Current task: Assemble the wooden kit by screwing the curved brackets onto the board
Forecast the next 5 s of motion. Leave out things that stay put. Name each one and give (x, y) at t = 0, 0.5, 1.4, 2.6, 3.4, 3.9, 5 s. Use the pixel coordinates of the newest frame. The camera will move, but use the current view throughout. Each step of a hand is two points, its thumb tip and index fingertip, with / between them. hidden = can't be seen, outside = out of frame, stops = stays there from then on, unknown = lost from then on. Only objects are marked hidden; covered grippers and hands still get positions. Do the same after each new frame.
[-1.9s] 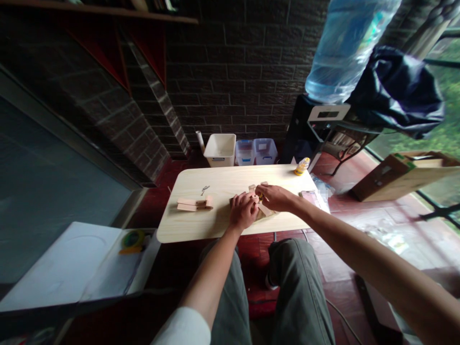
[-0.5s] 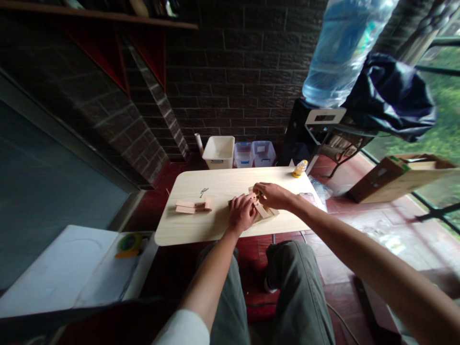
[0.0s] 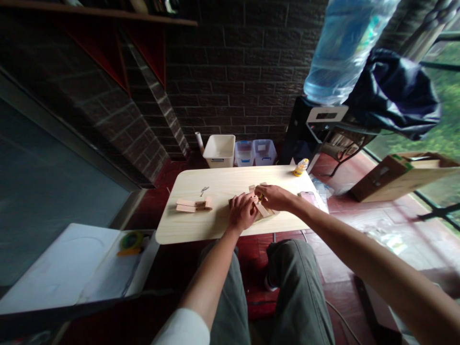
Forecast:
right hand: (264, 199)/(257, 197) (265, 199)/(257, 197) (258, 196)/(254, 186) (260, 196)/(259, 188) (265, 197)/(261, 184) (265, 196)/(262, 183) (267, 195)/(261, 190)

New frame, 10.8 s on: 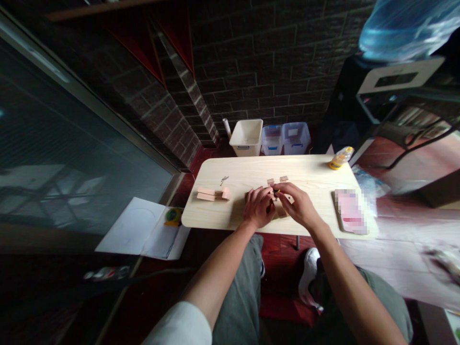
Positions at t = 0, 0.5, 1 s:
right hand: (280, 196)/(272, 189) (284, 192)/(278, 181) (284, 192)/(277, 184)

